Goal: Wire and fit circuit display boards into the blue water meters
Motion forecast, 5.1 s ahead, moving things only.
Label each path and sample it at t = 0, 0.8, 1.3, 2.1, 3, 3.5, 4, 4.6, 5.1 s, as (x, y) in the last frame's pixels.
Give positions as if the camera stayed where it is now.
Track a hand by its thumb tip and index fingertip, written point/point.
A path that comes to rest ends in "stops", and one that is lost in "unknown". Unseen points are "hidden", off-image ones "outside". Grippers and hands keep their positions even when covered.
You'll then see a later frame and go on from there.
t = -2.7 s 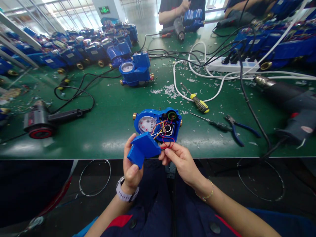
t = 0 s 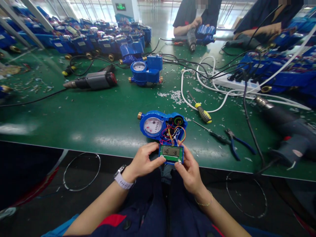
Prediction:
left hand: (166, 157)/(165, 153) (157, 149)/(154, 161) (157, 151)/(158, 147) (156, 151)/(157, 152) (157, 156)/(157, 148) (166, 172)/(161, 145) (168, 168)/(158, 142) (166, 164)/(160, 141) (169, 161)/(160, 143)
right hand: (174, 162)/(176, 142) (175, 161)/(178, 141) (180, 160)/(179, 140) (180, 161)/(178, 141) (179, 161)/(179, 142) (179, 161)/(182, 142) (177, 161)/(182, 144) (177, 164)/(183, 147) (177, 169)/(183, 151)

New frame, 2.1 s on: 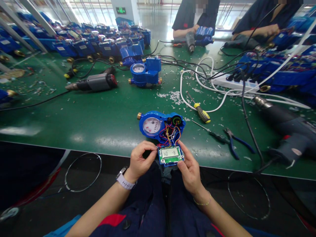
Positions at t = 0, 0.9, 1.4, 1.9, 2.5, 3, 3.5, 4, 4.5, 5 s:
left hand: (155, 150)/(156, 152) (156, 156)/(156, 148) (165, 171)/(160, 144) (166, 167)/(157, 142) (165, 163)/(158, 140) (168, 160)/(159, 142) (164, 162)/(161, 143) (163, 169)/(160, 143) (163, 168)/(160, 144) (163, 170)/(161, 147)
right hand: (178, 160)/(177, 141) (178, 160)/(178, 141) (177, 160)/(180, 141) (176, 161)/(180, 143) (176, 164)/(181, 146) (176, 168)/(181, 151) (176, 168)/(182, 150) (176, 164)/(180, 145) stops

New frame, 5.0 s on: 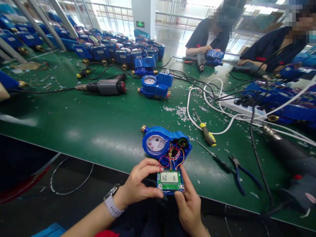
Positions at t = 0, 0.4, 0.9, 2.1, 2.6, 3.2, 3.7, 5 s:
LCD circuit board in blue holder: (170, 181) (170, 180) (171, 178) (181, 180) (187, 179) (189, 173) (185, 175) (183, 174)
left hand: (163, 201)/(163, 170) (155, 182)/(162, 169) (155, 168)/(156, 170) (162, 179)/(173, 173) (172, 176)/(164, 177) (165, 173)/(161, 176) (159, 171)/(158, 177) (169, 174)/(165, 181)
right hand: (174, 189)/(182, 167) (176, 189)/(182, 166) (178, 188)/(180, 164) (192, 183)/(186, 164) (197, 181)/(189, 166) (203, 174)/(192, 162) (199, 173)/(189, 163) (230, 164)/(240, 156)

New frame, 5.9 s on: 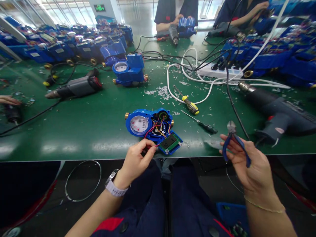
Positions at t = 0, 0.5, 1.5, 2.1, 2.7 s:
blue-handled cutting pliers: (234, 141) (175, 170) (168, 158) stops
left hand: (154, 147)/(155, 149) (159, 146)/(157, 150) (158, 146)/(155, 151) (157, 149)/(151, 161) (154, 146)/(150, 160)
right hand: (245, 141)/(226, 134) (176, 182)/(165, 169) (164, 164)/(160, 161) (161, 166)/(159, 165) (160, 165)/(160, 167)

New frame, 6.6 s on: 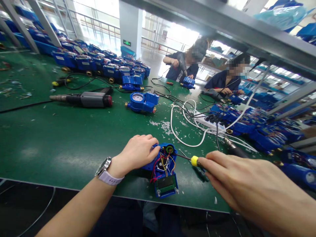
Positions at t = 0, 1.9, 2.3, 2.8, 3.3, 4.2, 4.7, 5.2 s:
open blue water meter with wires: (159, 158) (156, 156) (155, 159) (153, 162) (154, 164) (155, 158) stops
yellow and black screwdriver: hidden (225, 169) (228, 166) (227, 172) (213, 171) (190, 168) (184, 169) (184, 166)
left hand: (159, 146)/(158, 146) (172, 153)/(169, 143) (173, 153)/(170, 148) (171, 161)/(169, 144) (161, 162)/(169, 149) (166, 149)/(166, 142) (168, 148)/(167, 142) (168, 146)/(166, 141)

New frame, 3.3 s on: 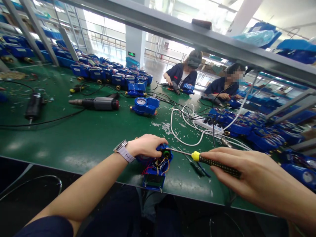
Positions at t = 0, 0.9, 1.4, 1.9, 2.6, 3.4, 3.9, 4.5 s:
open blue water meter with wires: (155, 157) (156, 152) stops
yellow and black screwdriver: (200, 155) (182, 154) (179, 156) (179, 156) (181, 153) (193, 160) (183, 146) (184, 143)
left hand: (160, 154)/(168, 144) (165, 143)/(165, 139) (167, 142)/(166, 139) (166, 141)/(165, 138) (167, 141)/(165, 138) (167, 140)/(166, 138) (165, 149)/(166, 138) (164, 150)/(168, 140)

